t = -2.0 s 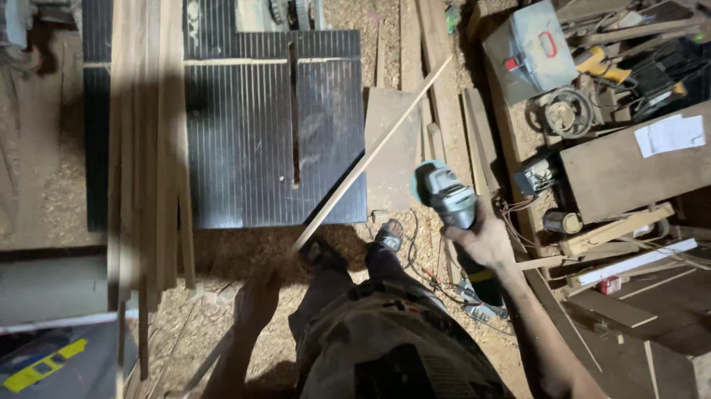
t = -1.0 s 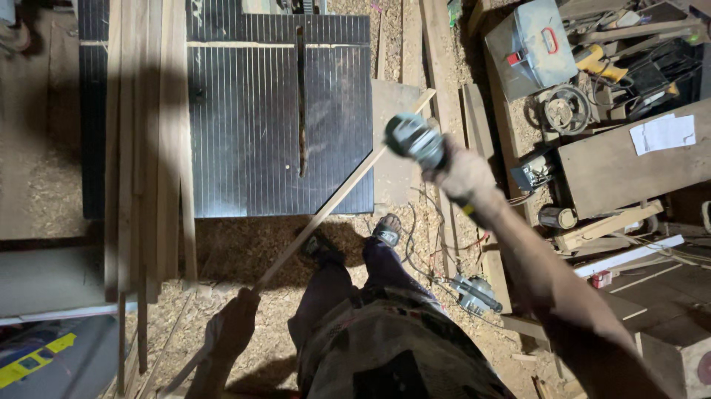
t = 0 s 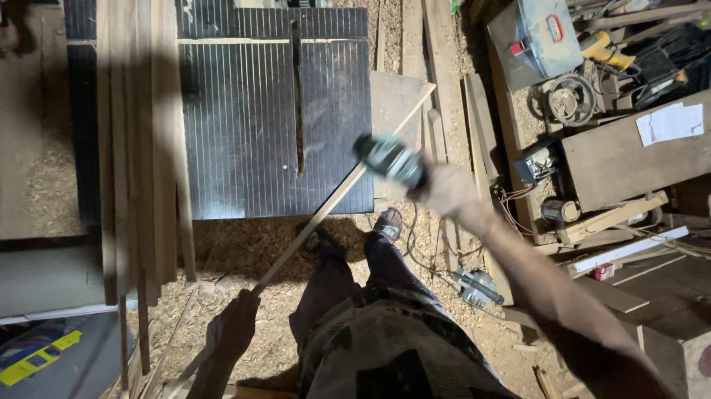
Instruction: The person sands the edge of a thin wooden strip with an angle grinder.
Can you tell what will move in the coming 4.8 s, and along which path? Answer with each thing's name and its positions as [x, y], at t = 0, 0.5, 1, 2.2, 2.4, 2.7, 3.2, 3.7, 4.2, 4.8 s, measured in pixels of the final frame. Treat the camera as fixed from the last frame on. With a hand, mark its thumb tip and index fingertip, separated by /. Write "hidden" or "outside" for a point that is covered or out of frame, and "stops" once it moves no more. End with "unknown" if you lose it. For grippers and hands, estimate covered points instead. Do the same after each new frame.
angle grinder: [409, 172] [387, 196] [409, 180] [465, 122] [421, 164] [405, 177] [436, 139] [394, 180] [370, 215] [401, 173]
thin wooden strip: [304, 235] [287, 256] [287, 259] [299, 237] [304, 231] [304, 230] [296, 243] [297, 241] [294, 246] [291, 251]
right hand: [412, 193]/[424, 161] [393, 214]/[402, 185] [412, 200]/[426, 160] [462, 136]/[475, 107] [425, 185]/[430, 155] [415, 196]/[420, 163] [429, 160]/[443, 129] [408, 203]/[412, 175] [386, 231]/[386, 201] [407, 197]/[420, 161]

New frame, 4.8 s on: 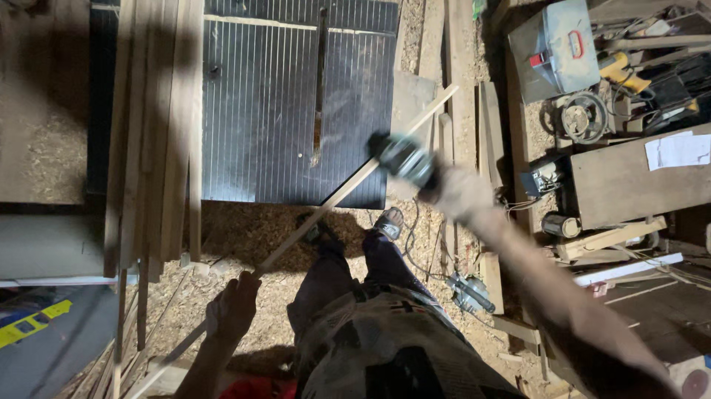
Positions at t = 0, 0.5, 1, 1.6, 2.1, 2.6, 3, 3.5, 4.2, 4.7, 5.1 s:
angle grinder: [420, 168] [449, 151] [364, 220] [449, 134] [383, 192] [452, 132] [387, 219] [470, 148] [460, 144] [393, 208] [471, 147]
thin wooden strip: [297, 236] [293, 240] [301, 223] [298, 226] [301, 218] [305, 223] [304, 233] [301, 237] [305, 232] [313, 224] [307, 233]
left hand: [258, 283]/[248, 285] [259, 282]/[249, 283] [275, 262]/[266, 247] [275, 261]/[272, 247] [273, 259]/[268, 247] [275, 255]/[279, 241] [279, 263]/[278, 257] [278, 264]/[274, 262] [279, 265]/[276, 262] [279, 266]/[273, 255] [278, 266]/[273, 253]
right hand: [423, 194]/[440, 158] [441, 173]/[460, 153] [377, 243]/[382, 214] [433, 154]/[456, 118] [393, 208]/[403, 174] [439, 141]/[454, 114] [391, 238]/[403, 208] [456, 167]/[475, 130] [447, 161]/[471, 128] [401, 226]/[412, 196] [459, 167]/[477, 129]

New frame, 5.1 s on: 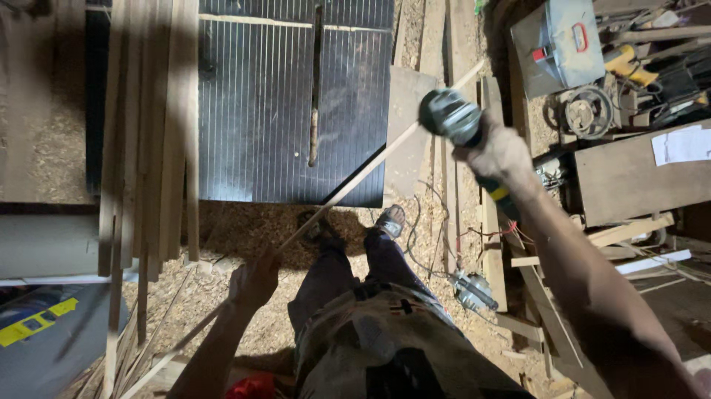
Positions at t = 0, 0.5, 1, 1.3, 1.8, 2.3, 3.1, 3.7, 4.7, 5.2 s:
angle grinder: [468, 133] [411, 176] [441, 140] [387, 191] [416, 163] [450, 133] [432, 134] [458, 103] [453, 112] [469, 92]
thin wooden strip: [307, 226] [310, 219] [308, 216] [309, 212] [307, 216] [306, 213] [305, 210] [306, 209] [295, 211] [293, 212]
left hand: [278, 260]/[274, 248] [280, 257]/[280, 255] [270, 262]/[268, 251] [268, 263]/[263, 255] [267, 263]/[262, 252] [267, 263]/[263, 256] [266, 261]/[266, 254] [262, 264]/[262, 256] [232, 287]/[229, 281] [231, 287]/[226, 278]
right hand: [456, 154]/[474, 115] [418, 197]/[427, 165] [436, 162]/[452, 140] [398, 212]/[406, 178] [417, 190]/[432, 165] [439, 157]/[458, 111] [427, 157]/[439, 131] [448, 121]/[472, 94] [446, 131]/[461, 101] [453, 106]/[481, 73]

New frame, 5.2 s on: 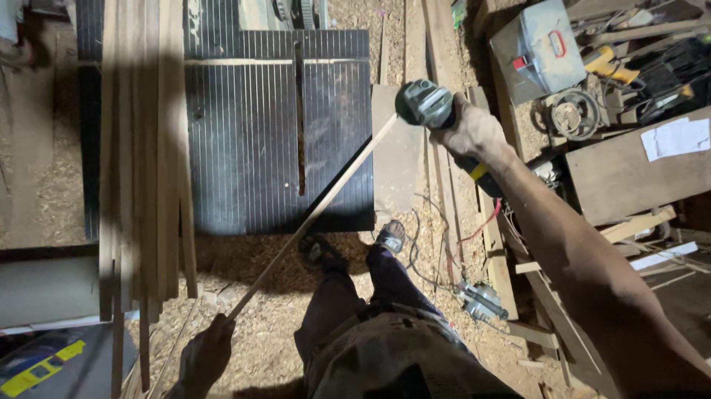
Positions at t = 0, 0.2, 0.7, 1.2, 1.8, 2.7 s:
angle grinder: [444, 122] [412, 154] [450, 118] [426, 130] [377, 184] [387, 167]
left hand: [231, 327]/[226, 318] [230, 328]/[225, 324] [232, 328]/[228, 319] [235, 325]/[234, 326] [236, 325]/[236, 330] [227, 327]/[221, 322]
right hand: [430, 136]/[454, 103] [415, 174]/[425, 140] [440, 135]/[453, 102] [421, 149]/[433, 116] [392, 202]/[391, 172] [398, 187]/[399, 156]

